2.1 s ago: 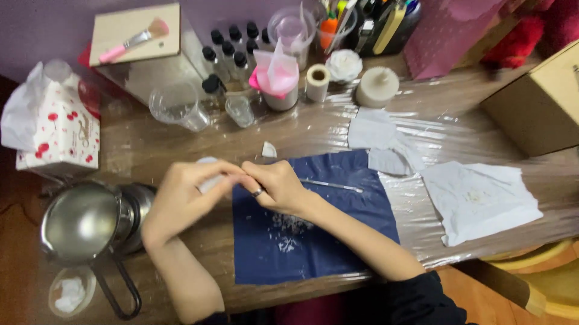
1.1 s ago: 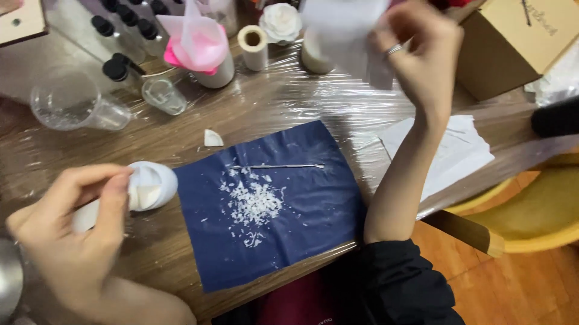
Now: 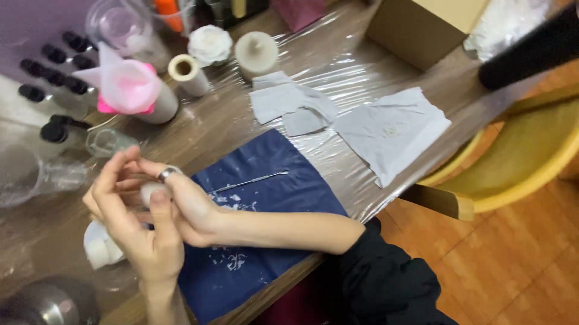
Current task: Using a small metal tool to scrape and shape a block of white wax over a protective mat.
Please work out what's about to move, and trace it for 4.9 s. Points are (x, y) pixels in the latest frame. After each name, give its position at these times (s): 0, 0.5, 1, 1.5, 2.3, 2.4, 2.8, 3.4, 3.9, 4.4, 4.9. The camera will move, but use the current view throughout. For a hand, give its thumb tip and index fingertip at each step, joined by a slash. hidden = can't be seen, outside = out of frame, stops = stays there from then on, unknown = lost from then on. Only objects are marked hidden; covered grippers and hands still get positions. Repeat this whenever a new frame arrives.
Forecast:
white wax wedge block: (153, 192) (120, 201) (98, 207) (58, 240) (84, 216) (81, 211) (48, 214) (30, 213) outside outside (37, 208)
pink and translucent silicone mold stack: (127, 86) (127, 86) (127, 86) (113, 93) (114, 98) (110, 97) (153, 110) (213, 147) stops
small flat metal blade: hidden hidden hidden hidden hidden hidden (119, 114) (119, 114) (153, 93) (151, 92) (163, 90)
left hand: (156, 190)/(123, 153) (150, 173)/(159, 163) (74, 198)/(63, 190) (31, 228)/(13, 226) (69, 220)/(44, 200) (70, 218)/(46, 193) (36, 223)/(27, 194) (10, 223)/(12, 200) outside outside (17, 217)/(20, 188)
right hand: (136, 162)/(118, 177) (135, 166)/(125, 182) (142, 125)/(135, 104) (111, 123)/(94, 43) (122, 118)/(82, 66) (122, 116)/(85, 65) (150, 150)/(147, 67) (204, 143)/(198, 108) (158, 84)/(166, 72) (166, 78)/(157, 72) (167, 76)/(173, 64)

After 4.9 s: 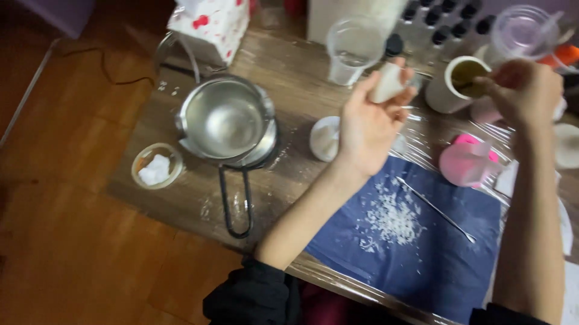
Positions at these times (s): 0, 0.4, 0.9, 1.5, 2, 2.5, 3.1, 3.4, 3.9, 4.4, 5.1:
white wax wedge block: (389, 82) (393, 89) (416, 103) (349, 82) (404, 99) (383, 178) (378, 192) (375, 191) (349, 165) (337, 161) (369, 212)
small flat metal blade: (470, 86) (498, 86) (534, 78) (500, 96) (531, 76) (442, 185) (389, 197) (396, 201) (375, 222) (379, 207) (387, 224)
left hand: (378, 75)/(399, 62) (391, 82)/(403, 69) (424, 96)/(429, 82) (338, 76)/(368, 66) (401, 98)/(408, 85) (385, 188)/(384, 174) (378, 194)/(373, 190) (377, 195)/(371, 185) (353, 170)/(339, 151) (338, 169)/(320, 149) (370, 218)/(368, 208)
right hand: (478, 78)/(494, 77) (506, 78)/(514, 85) (523, 80)/(519, 80) (457, 107)/(497, 84) (511, 106)/(534, 93) (438, 190)/(436, 190) (395, 213)/(395, 217) (397, 216)/(396, 212) (382, 230)/(374, 240) (381, 213)/(370, 221) (392, 246)/(389, 242)

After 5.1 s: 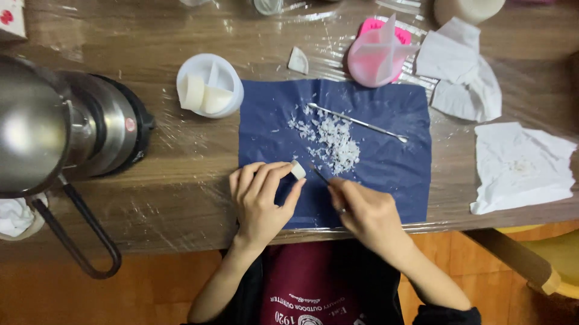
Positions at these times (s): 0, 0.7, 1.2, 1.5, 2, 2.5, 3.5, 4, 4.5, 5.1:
small flat metal blade: (321, 176) (304, 179) (305, 182) (306, 182) (306, 181) (307, 183) (303, 179) (302, 179) (299, 175) (305, 181)
left hand: (302, 177)/(293, 168) (278, 171)/(284, 170) (272, 174)/(291, 163) (274, 175)/(293, 163) (273, 174)/(294, 163) (275, 175)/(294, 164) (287, 174)/(291, 160) (288, 173)/(292, 161) (286, 171)/(291, 162) (291, 182)/(293, 168)
right hand: (336, 196)/(331, 194) (313, 195)/(314, 184) (312, 196)/(311, 184) (313, 197)/(311, 185) (313, 196)/(311, 184) (326, 200)/(311, 187) (332, 201)/(323, 205) (332, 200)/(326, 207) (328, 197)/(323, 202) (334, 200)/(312, 183)

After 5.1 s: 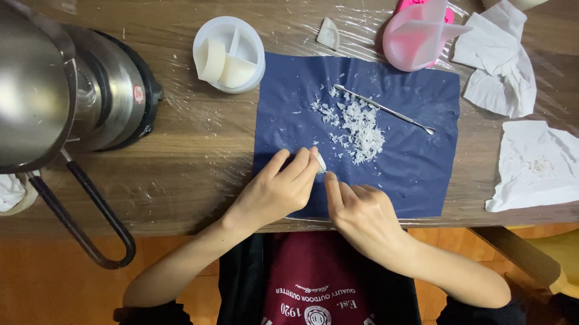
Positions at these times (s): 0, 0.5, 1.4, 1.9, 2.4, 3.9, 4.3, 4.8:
small flat metal blade: (324, 170) (324, 171) (332, 159) (333, 160) (336, 159) (328, 163) (331, 161) (332, 159)
left hand: (314, 171)/(314, 156) (303, 144)/(313, 144) (312, 152)/(303, 171) (310, 157)/(308, 168) (313, 159)/(313, 166) (302, 157)/(304, 166) stops
right hand: (354, 191)/(332, 172) (339, 191)/(330, 178) (352, 155)/(354, 168) (352, 157)/(355, 171) (355, 155)/(352, 167) (344, 163)/(345, 176) (353, 155)/(351, 171) (351, 155)/(349, 170)

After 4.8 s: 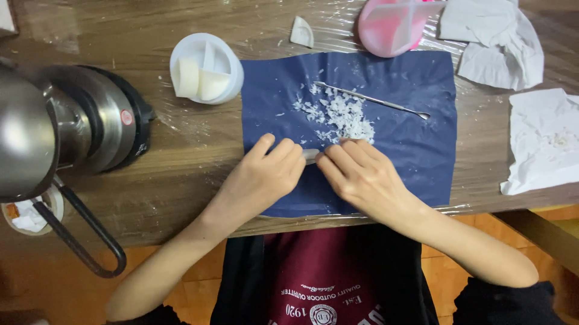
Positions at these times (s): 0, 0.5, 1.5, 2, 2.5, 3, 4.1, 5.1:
right hand: (330, 151)/(332, 166) (323, 164)/(325, 175) (326, 157)/(326, 166) (320, 159)/(322, 167) (334, 152)/(330, 165) (323, 158)/(319, 165) (323, 160)/(324, 171) (323, 159)/(319, 165)

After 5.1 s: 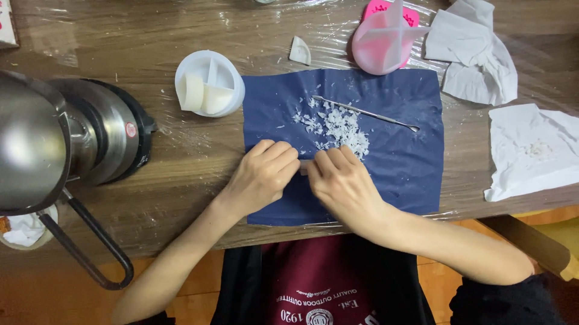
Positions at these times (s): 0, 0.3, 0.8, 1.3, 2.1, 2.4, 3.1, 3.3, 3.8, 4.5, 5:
small flat metal blade: (306, 165) (312, 166) (310, 166) (307, 168) (318, 169) (318, 170) (316, 166) stops
right hand: (324, 169)/(319, 174) (335, 170)/(330, 174) (330, 173)/(324, 174) (329, 177)/(323, 179) (341, 169)/(332, 173) (338, 168)/(331, 174) (334, 160)/(335, 172) (331, 164)/(333, 174) (331, 164)/(332, 175) (340, 171)/(333, 173) (338, 181)/(330, 178)

